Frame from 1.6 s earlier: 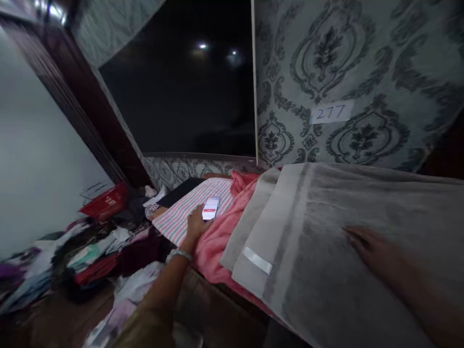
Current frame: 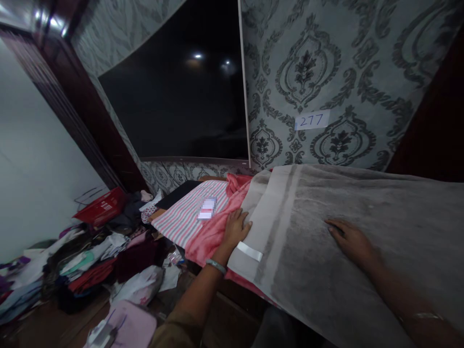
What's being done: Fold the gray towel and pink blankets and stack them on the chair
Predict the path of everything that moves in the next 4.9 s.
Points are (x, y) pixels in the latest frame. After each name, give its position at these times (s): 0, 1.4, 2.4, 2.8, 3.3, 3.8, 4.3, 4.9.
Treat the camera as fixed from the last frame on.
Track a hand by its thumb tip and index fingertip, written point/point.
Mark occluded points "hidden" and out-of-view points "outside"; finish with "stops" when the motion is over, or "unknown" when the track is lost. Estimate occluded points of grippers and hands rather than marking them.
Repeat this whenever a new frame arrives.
right hand: (330, 228)/(324, 223) (303, 241)/(301, 226) stops

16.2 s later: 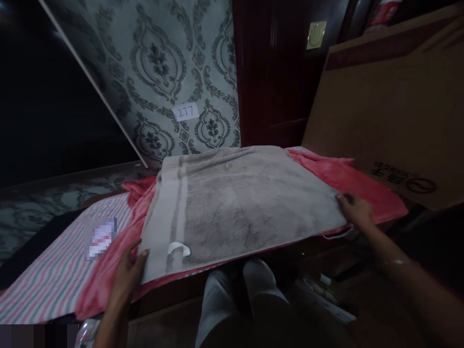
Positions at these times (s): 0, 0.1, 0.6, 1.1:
left hand: (149, 249)/(143, 241) (149, 254)/(142, 244) (142, 271)/(147, 248) (118, 258)/(126, 253)
right hand: (338, 196)/(338, 196) (342, 200)/(342, 197) (346, 219)/(341, 207) (374, 201)/(374, 200)

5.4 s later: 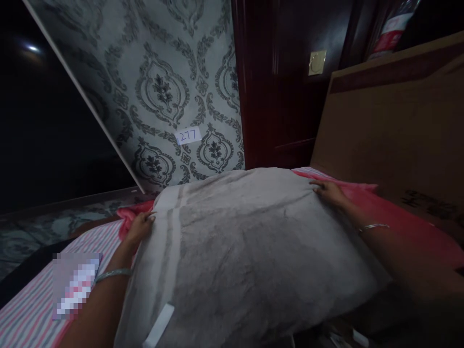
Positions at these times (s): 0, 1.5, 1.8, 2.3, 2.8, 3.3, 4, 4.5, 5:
gray towel with pale stripes: (236, 213) (240, 235) (241, 231) (240, 221) (243, 225) (245, 227) (245, 227) (245, 218) (244, 215)
right hand: (312, 189)/(307, 186) (320, 219)/(316, 206) (292, 240)/(285, 222) (299, 215)/(294, 214) (311, 230)/(306, 217) (320, 223)/(308, 213) (324, 221)/(318, 221) (318, 195)/(309, 190) (318, 189)/(316, 189)

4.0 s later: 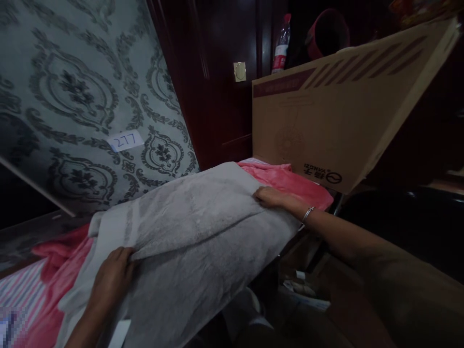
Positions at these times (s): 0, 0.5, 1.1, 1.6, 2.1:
gray towel with pale stripes: (199, 224) (198, 216) (196, 213) (163, 191) (176, 232)
left hand: (132, 260)/(136, 256) (129, 243)/(129, 246) (116, 241)/(117, 243) outside outside
right hand: (260, 201)/(257, 203) (253, 182)/(248, 180) (252, 177)/(251, 178) (280, 86)/(280, 89) (262, 100)/(260, 97)

